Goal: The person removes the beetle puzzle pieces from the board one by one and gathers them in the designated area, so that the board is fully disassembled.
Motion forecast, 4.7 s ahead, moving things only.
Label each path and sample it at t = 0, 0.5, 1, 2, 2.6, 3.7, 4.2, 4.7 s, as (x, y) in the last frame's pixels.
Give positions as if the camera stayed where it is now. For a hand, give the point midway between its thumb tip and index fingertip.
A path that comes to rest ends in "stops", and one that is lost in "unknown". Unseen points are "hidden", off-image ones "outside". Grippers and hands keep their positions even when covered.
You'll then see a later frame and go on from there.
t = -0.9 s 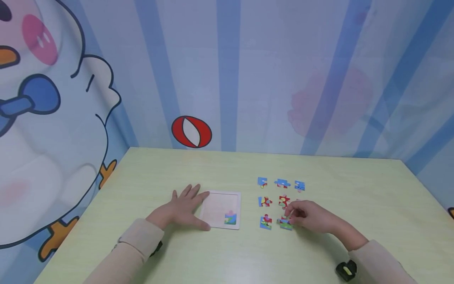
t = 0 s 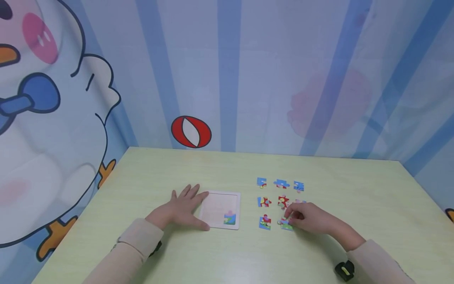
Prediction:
right hand: (282, 214) (280, 212) (260, 203) (226, 209) (225, 212) (227, 215) (227, 213) (227, 210)

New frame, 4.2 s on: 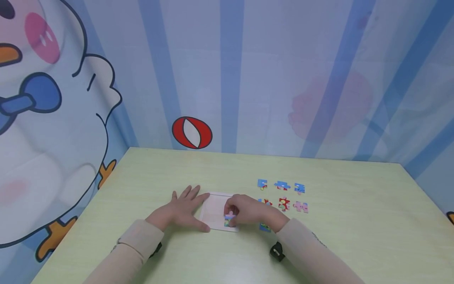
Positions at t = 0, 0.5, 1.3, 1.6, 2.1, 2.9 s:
pink, blue and green puzzle corner piece: (229, 220) (230, 220) (255, 217) (271, 217) (296, 225) hidden
right hand: (228, 214) (228, 211) (251, 208) (267, 209) (290, 216) unknown

